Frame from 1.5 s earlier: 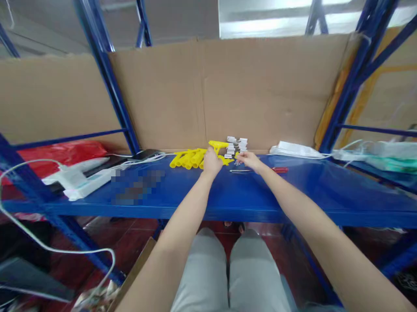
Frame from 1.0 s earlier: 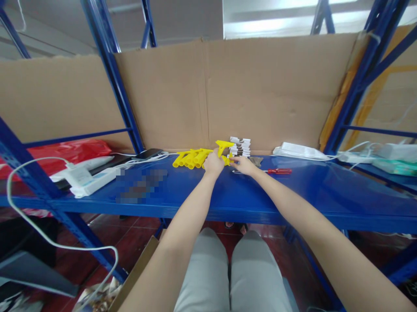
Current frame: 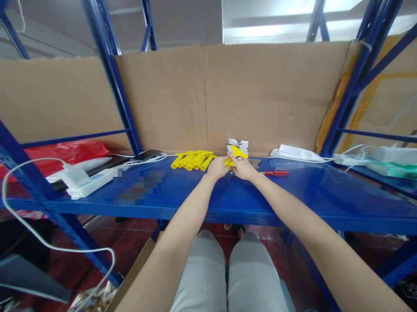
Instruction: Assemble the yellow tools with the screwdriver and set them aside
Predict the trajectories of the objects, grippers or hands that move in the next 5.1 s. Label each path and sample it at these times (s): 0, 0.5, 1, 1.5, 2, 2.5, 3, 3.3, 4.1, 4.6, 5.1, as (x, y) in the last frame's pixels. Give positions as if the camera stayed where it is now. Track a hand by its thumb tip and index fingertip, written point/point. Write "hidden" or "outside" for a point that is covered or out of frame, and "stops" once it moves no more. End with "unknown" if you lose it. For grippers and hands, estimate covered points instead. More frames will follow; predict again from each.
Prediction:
yellow T-shaped scraper handle: (233, 157) (240, 155) (207, 144) (197, 155) stops
left hand: (227, 165)/(231, 158) (232, 165)/(235, 156) (204, 154)/(202, 146) (194, 156)/(192, 153) (204, 154)/(205, 147) (214, 158)/(215, 152) (186, 156)/(176, 153) (180, 157)/(169, 156) (195, 151)/(192, 144) (195, 162)/(192, 154) (197, 163)/(190, 159)
right hand: (232, 166)/(227, 153) (243, 155)/(245, 147) (245, 158)/(246, 149) (244, 160)/(242, 153) (244, 161)/(242, 156) (247, 161)/(245, 159) (267, 158)/(265, 156) (266, 163)/(264, 161) (270, 161)/(266, 158) stops

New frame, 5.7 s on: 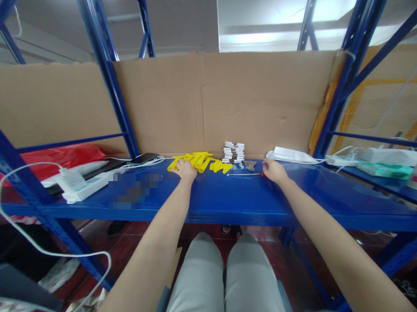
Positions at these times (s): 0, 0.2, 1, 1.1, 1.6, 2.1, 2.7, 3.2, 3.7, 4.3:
yellow T-shaped scraper handle: (195, 159) (195, 159) (195, 159) (195, 159) (195, 159) (195, 158) (198, 153) (200, 153) (201, 153) (213, 152)
red-handled screwdriver: (261, 175) (261, 175) (261, 175) (261, 175) (261, 175) (261, 175) (261, 175) (266, 175) (271, 174) (275, 175)
left hand: (193, 167)/(189, 161) (194, 166)/(188, 162) (188, 164)/(189, 160) (189, 164)/(190, 161) (194, 169)/(193, 161) (192, 165)/(193, 161) (191, 165)/(193, 155) (194, 163)/(197, 154) (195, 163)/(199, 154) (204, 161)/(209, 153)

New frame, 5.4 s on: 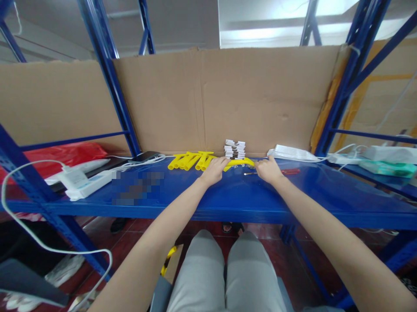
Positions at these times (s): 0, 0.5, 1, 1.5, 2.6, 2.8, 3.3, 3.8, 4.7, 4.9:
yellow T-shaped scraper handle: (233, 163) (234, 167) (221, 178) (218, 178) (218, 179) (218, 178) (217, 179) (216, 171) (211, 170) (211, 170)
silver scraper blade: hidden hidden hidden hidden hidden (249, 161) (247, 154) (228, 159) stops
left hand: (221, 168)/(231, 162) (231, 175)/(234, 163) (229, 177)/(234, 168) (225, 178)/(228, 172) (225, 178)/(228, 172) (225, 178)/(228, 172) (225, 176)/(226, 172) (221, 171)/(224, 161) stops
right hand: (257, 166)/(256, 166) (253, 166)/(249, 162) (247, 169)/(242, 165) (253, 157)/(254, 159) (251, 163)/(253, 161) (250, 160)/(251, 160) (248, 153)/(247, 155) (232, 162)/(232, 161) (232, 165)/(234, 166) (230, 164)/(234, 165)

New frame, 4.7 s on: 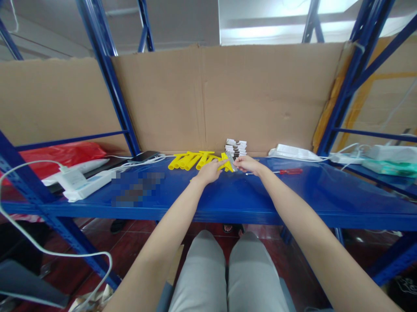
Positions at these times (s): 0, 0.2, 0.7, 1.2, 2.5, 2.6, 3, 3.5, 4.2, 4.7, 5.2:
silver scraper blade: (231, 161) (230, 161) (229, 161) (229, 160) (239, 168) (239, 168) (238, 167) (230, 159) stops
left hand: (221, 169)/(227, 160) (221, 170)/(229, 161) (221, 170)/(228, 163) (221, 169)/(228, 162) (227, 174)/(238, 169) (227, 174)/(238, 168) (227, 173)/(237, 167) (221, 168)/(230, 160) stops

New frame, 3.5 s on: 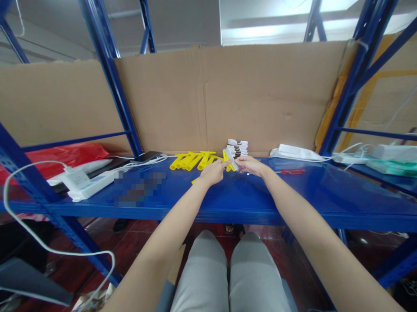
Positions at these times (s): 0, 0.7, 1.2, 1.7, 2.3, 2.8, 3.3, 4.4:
right hand: (230, 162)/(234, 164) (231, 166)/(236, 167) (233, 169)/(237, 169) (232, 168)/(237, 170) (230, 168)/(236, 168) (230, 170)/(237, 170) (232, 171)/(237, 172) (241, 163)/(239, 166)

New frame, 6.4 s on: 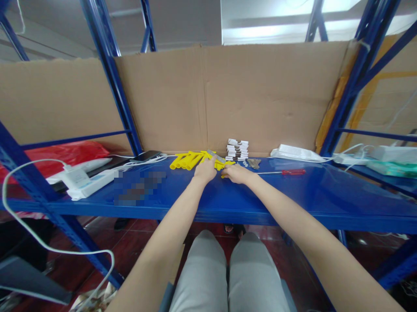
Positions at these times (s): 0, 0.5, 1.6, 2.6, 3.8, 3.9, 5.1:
yellow T-shaped scraper handle: (207, 167) (207, 168) (208, 169) (214, 172) stops
silver scraper blade: (216, 157) (217, 160) (218, 160) (230, 164) hidden hidden hidden
small yellow clamp plate: (224, 176) hidden (233, 167) (232, 166) (232, 166) stops
left hand: (212, 166)/(215, 156) (213, 169)/(215, 159) (212, 169)/(215, 159) (224, 172)/(232, 168) (224, 171)/(231, 168) (224, 171)/(232, 168) (225, 173)/(229, 165)

